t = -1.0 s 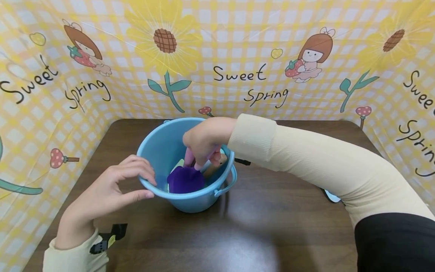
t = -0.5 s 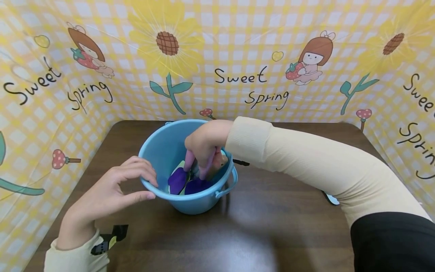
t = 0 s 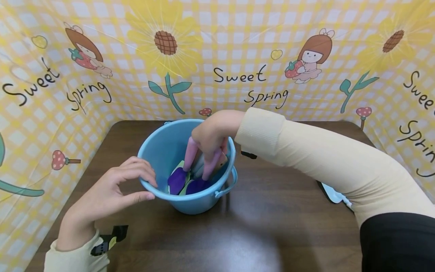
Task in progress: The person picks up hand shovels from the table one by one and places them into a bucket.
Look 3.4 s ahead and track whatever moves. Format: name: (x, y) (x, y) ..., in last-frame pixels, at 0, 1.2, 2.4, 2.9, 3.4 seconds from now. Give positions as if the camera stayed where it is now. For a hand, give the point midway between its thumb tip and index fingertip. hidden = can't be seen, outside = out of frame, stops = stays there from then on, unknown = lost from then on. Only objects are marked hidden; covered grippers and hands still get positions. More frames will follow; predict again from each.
right hand: (200, 166) (276, 129) (340, 158) (353, 173) (357, 185)

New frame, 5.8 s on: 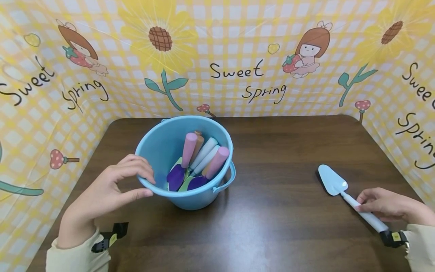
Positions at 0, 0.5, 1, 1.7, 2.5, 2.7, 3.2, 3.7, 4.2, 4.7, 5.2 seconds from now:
light blue hand shovel: hidden (348, 193) (345, 189) (340, 184) (337, 169) (336, 160) (320, 147) (310, 134) (295, 128) (271, 131) (244, 131)

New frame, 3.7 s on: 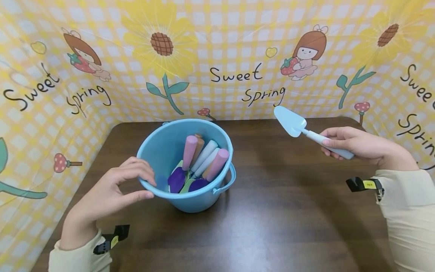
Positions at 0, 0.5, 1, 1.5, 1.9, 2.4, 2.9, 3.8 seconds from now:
light blue hand shovel: (309, 134) (294, 127) (270, 130) (243, 130) (218, 127) (198, 143) (184, 157) hidden
right hand: (311, 144) (297, 137) (276, 139) (256, 136) (233, 129) (211, 139) (195, 150) unknown

